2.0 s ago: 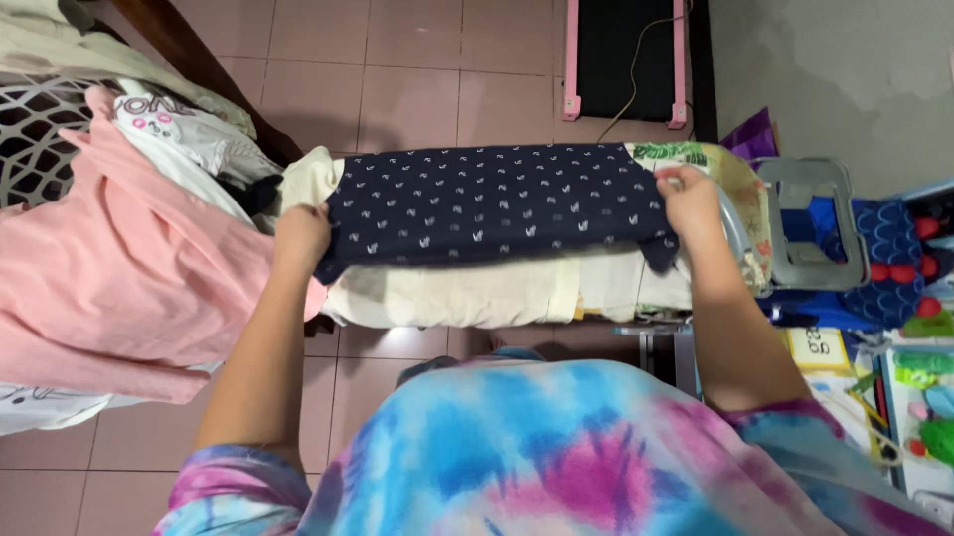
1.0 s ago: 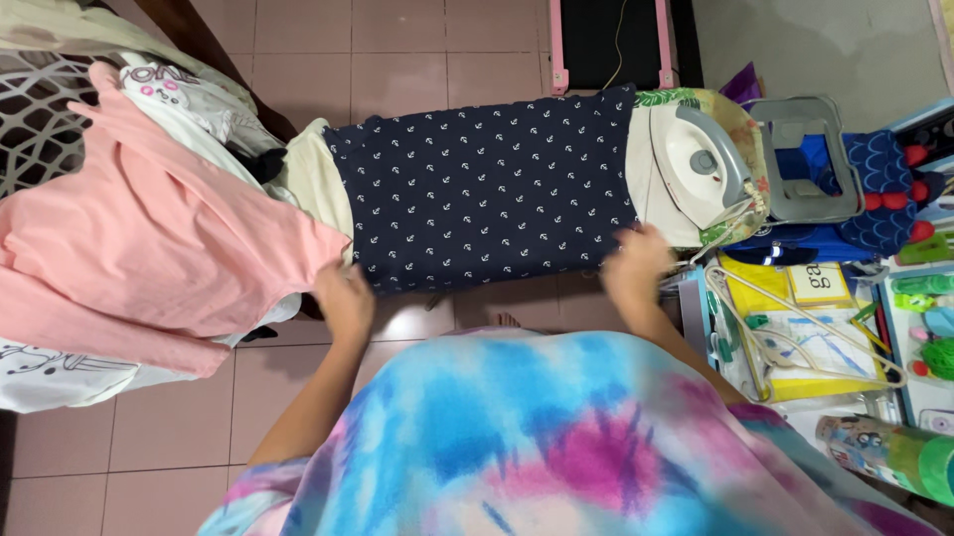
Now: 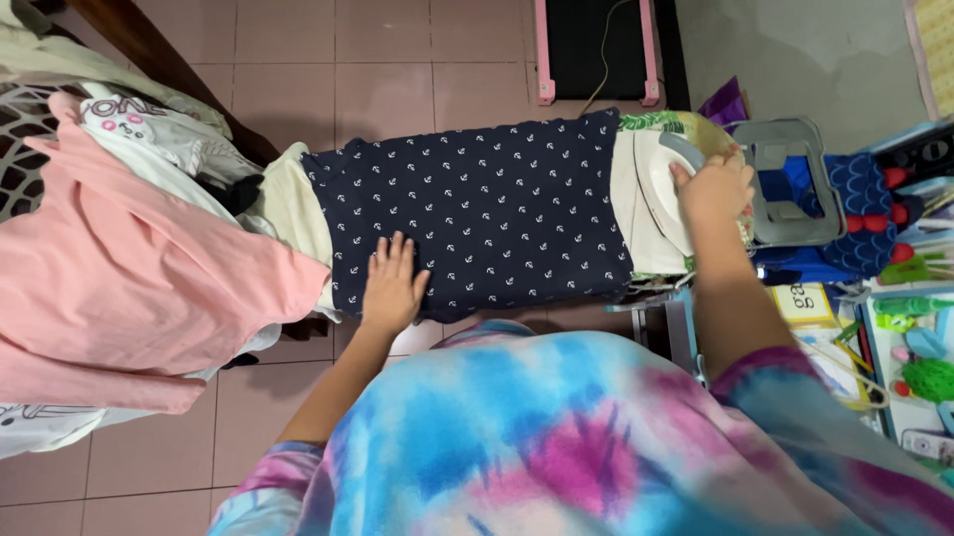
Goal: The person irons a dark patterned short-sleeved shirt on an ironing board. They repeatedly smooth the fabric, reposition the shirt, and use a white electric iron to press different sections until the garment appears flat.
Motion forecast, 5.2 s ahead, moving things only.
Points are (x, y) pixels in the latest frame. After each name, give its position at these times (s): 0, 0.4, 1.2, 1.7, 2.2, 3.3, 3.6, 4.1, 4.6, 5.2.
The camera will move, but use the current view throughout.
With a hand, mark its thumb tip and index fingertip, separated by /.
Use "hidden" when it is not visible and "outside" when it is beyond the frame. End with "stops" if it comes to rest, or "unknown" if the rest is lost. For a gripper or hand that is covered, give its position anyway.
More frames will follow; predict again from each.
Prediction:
white and grey electric iron: (678, 186) (560, 143) (568, 260) (497, 249) (397, 245) (572, 192) (567, 177) (552, 226) (557, 213) (648, 185)
left hand: (425, 273)/(404, 242) (431, 278)/(406, 245) (417, 280)/(407, 243) (363, 274)/(332, 259) (346, 283)/(344, 288) (460, 276)/(421, 234) (460, 277)/(419, 234) (459, 279)/(420, 235) (462, 279)/(421, 235) (444, 283)/(413, 239)
right hand: (674, 172)/(716, 165) (561, 137)/(592, 126) (571, 268)/(592, 245) (481, 241)/(517, 233) (373, 241)/(410, 224) (560, 175)/(596, 178) (552, 157)/(587, 160) (549, 223)/(582, 213) (548, 202)/(581, 193) (639, 170)/(674, 177)

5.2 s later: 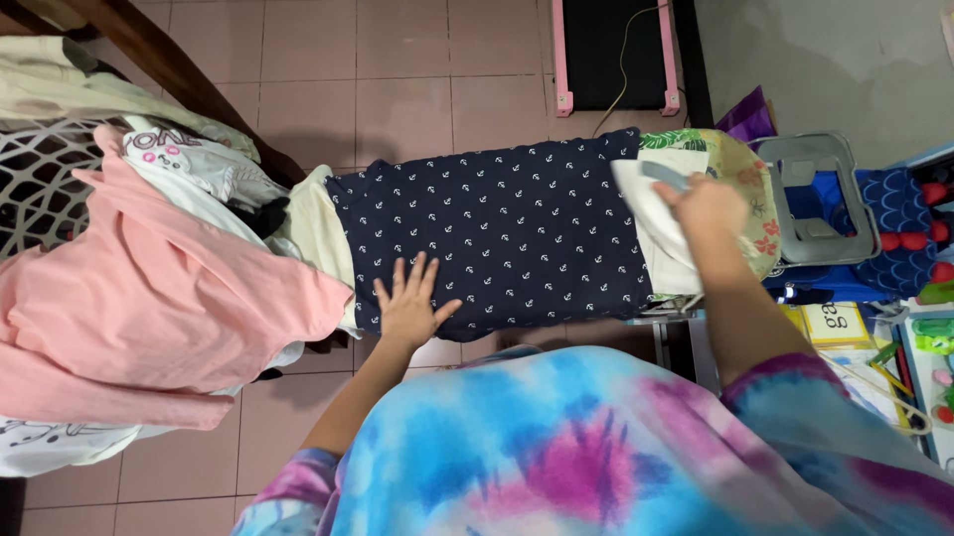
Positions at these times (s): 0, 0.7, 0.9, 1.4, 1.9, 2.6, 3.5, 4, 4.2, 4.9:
navy anchor-print shirt: (492, 235) (487, 235) (489, 237) (495, 260) (491, 250) stops
white and grey electric iron: (663, 205) (705, 206) (705, 206) (705, 206) (705, 206) (676, 210) (556, 184) (570, 239) (556, 176) (516, 255)
left hand: (459, 304)/(428, 261) (366, 238)/(354, 243) (360, 250)/(353, 262) (369, 334)/(360, 347) (367, 351)/(349, 349) (455, 289)/(423, 250) (456, 288)/(422, 251) (457, 290)/(422, 251) (456, 291)/(421, 252) (380, 223)/(331, 186)
right hand: (654, 190)/(690, 198) (617, 198)/(628, 201) (629, 210)/(646, 204) (642, 282)/(660, 285) (647, 298)/(670, 294) (688, 198)/(714, 197) (558, 168)/(577, 165) (574, 227)/(593, 221) (558, 157)/(579, 150) (519, 250)/(528, 234)

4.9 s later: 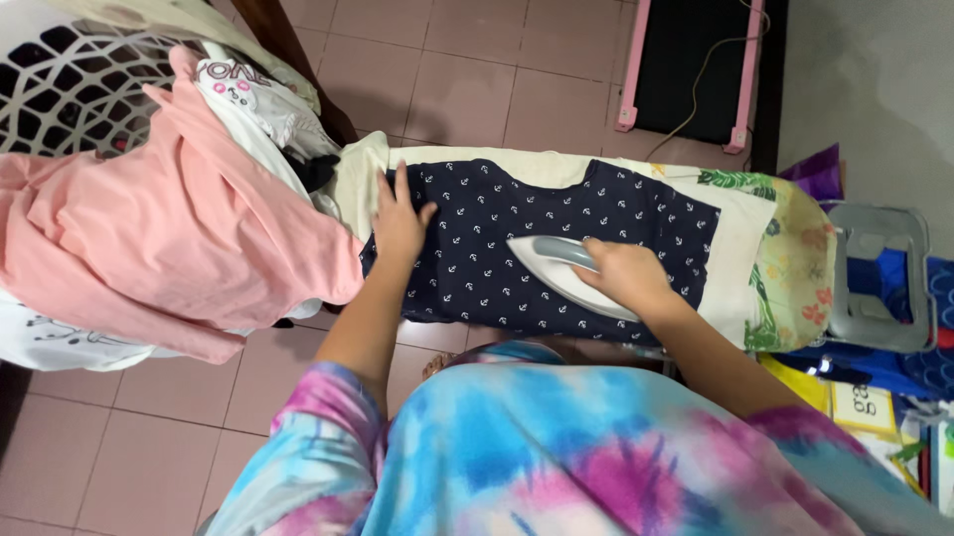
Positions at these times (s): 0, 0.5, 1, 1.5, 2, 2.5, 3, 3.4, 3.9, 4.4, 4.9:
white and grey electric iron: (569, 271) (507, 223) (465, 196) (500, 211) (561, 218) (479, 201) (616, 278) (631, 196) (615, 248) (592, 187) (605, 247)
left hand: (436, 206)/(397, 159) (409, 177)/(400, 172) (400, 171)/(393, 171) (418, 173)/(413, 173) (412, 168)/(411, 171) (414, 149)/(421, 137) (538, 240)/(522, 200) (536, 245)/(518, 199) (503, 188)/(487, 148) (491, 202)/(464, 148) (475, 165)/(470, 161)
right hand: (576, 267)/(587, 253) (508, 216)/(525, 206) (467, 193)/(483, 181) (516, 215)/(522, 201) (575, 221)/(582, 202) (486, 204)/(498, 189) (628, 277)/(643, 268) (647, 190)/(661, 186) (626, 243)/(643, 242) (608, 182)/(620, 178) (614, 242)/(629, 233)

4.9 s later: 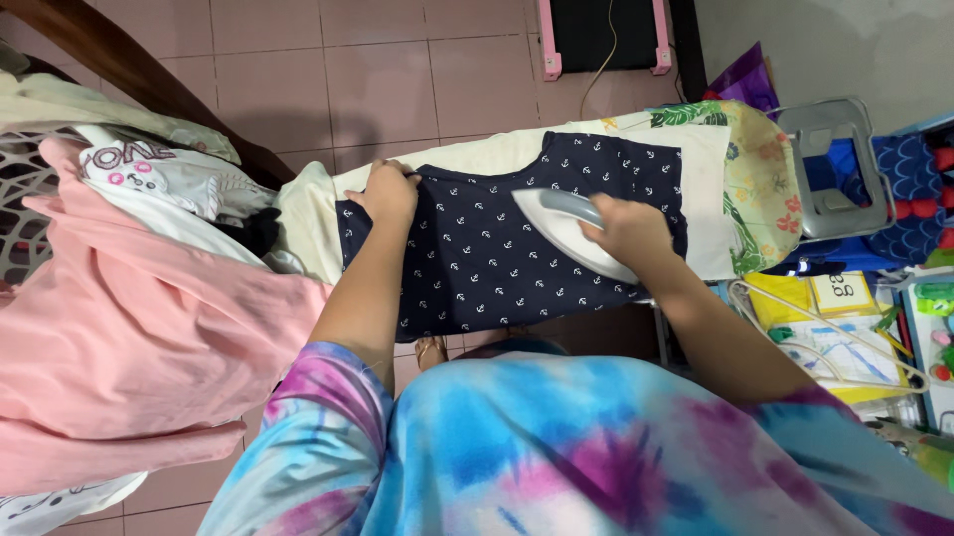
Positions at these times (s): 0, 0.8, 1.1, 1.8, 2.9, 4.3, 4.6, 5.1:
navy anchor-print shirt: (510, 249) (510, 249) (510, 249) (510, 249) (494, 235) (478, 254) stops
white and grey electric iron: (574, 231) (544, 224) (618, 237) (700, 204) (705, 181) (639, 200) (618, 215) (597, 199)
left hand: (417, 179)/(410, 175) (398, 183)/(398, 177) (387, 182)/(389, 174) (383, 167)/(368, 157) (599, 143)/(598, 133) (512, 168)/(491, 169) (493, 168)/(472, 162) (488, 170)/(465, 161)
right hand: (582, 223)/(594, 209) (556, 220)/(567, 205) (623, 224)/(642, 217) (703, 198)/(731, 184) (618, 223)/(625, 197) (643, 207)/(663, 193) (613, 210)/(629, 200) (590, 191)/(601, 180)

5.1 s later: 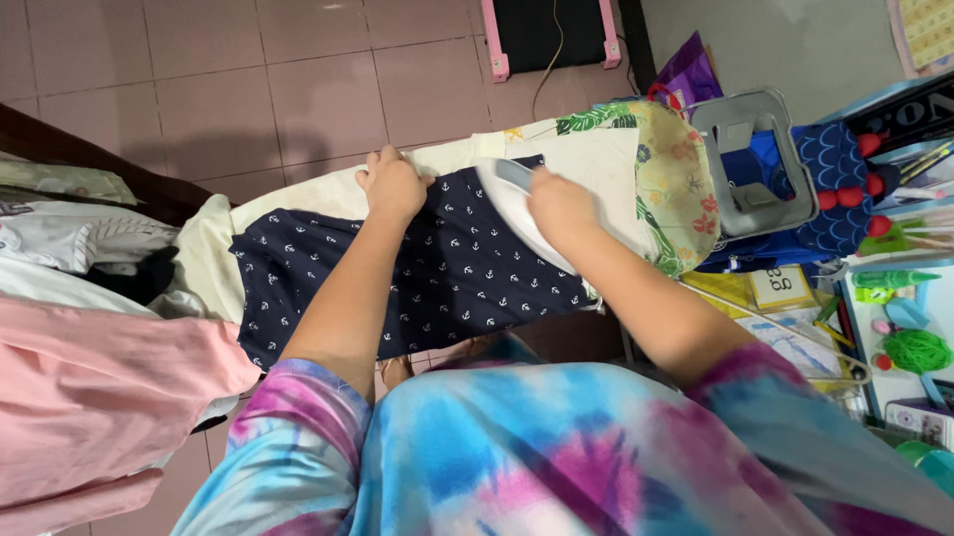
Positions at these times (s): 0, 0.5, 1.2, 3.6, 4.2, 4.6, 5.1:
navy anchor-print shirt: (420, 271) (420, 271) (436, 274) (407, 160) (379, 178) (401, 235) (413, 245)
white and grey electric iron: (525, 208) (526, 185) (681, 235) stops
left hand: (431, 182)/(408, 174) (429, 178)/(408, 176) (453, 152)/(442, 156) (302, 131)/(286, 114) (324, 283)/(315, 265) (327, 272)/(280, 302) (319, 297)/(254, 303)
right hand: (533, 198)/(543, 187) (528, 168)/(544, 159) (570, 220)/(603, 198) (584, 143)/(563, 134) (611, 204)/(601, 191) (571, 245)/(562, 236) (608, 229)/(600, 213)

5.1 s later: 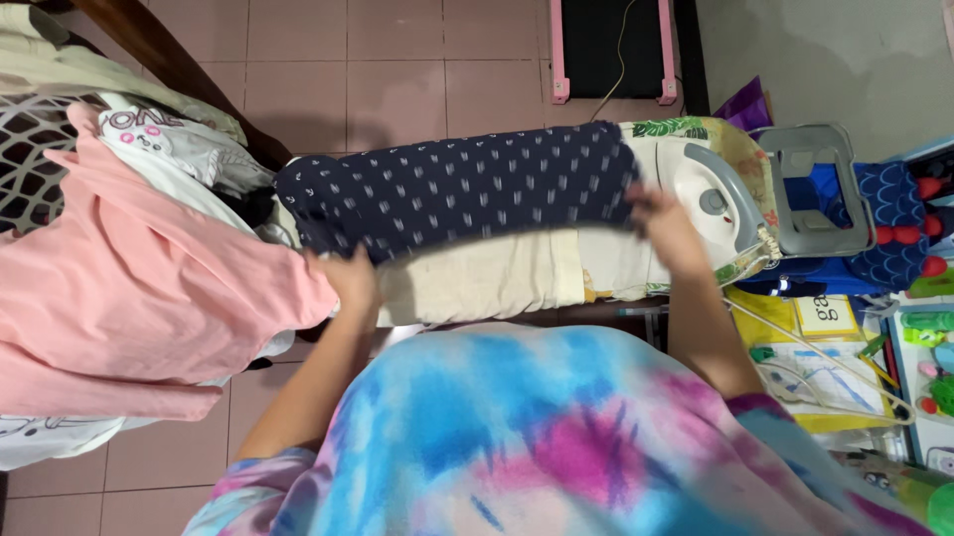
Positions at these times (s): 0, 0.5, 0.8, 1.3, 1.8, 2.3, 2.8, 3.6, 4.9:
navy anchor-print shirt: (459, 191) (457, 192) (457, 192) (457, 192) (457, 192) (457, 192) (457, 192) (457, 192) (424, 193)
white and grey electric iron: (707, 203) (695, 193) (686, 194) (464, 232) (494, 199) (605, 185) (581, 233) (494, 202) (710, 213)
left hand: (361, 242)/(303, 238) (387, 272)/(363, 256) (405, 272)/(407, 250) (383, 277)/(383, 251) (389, 280)/(387, 270) (402, 261)/(399, 225) (394, 255)/(392, 222) (427, 265)/(434, 232) (467, 224)/(463, 235)
right hand: (637, 212)/(631, 195) (702, 178)/(740, 165) (681, 163)/(716, 171) (463, 233)/(484, 211) (494, 190)/(521, 182) (603, 169)/(635, 167) (576, 228)/(606, 216) (485, 195)/(511, 182) (535, 174)/(545, 166)

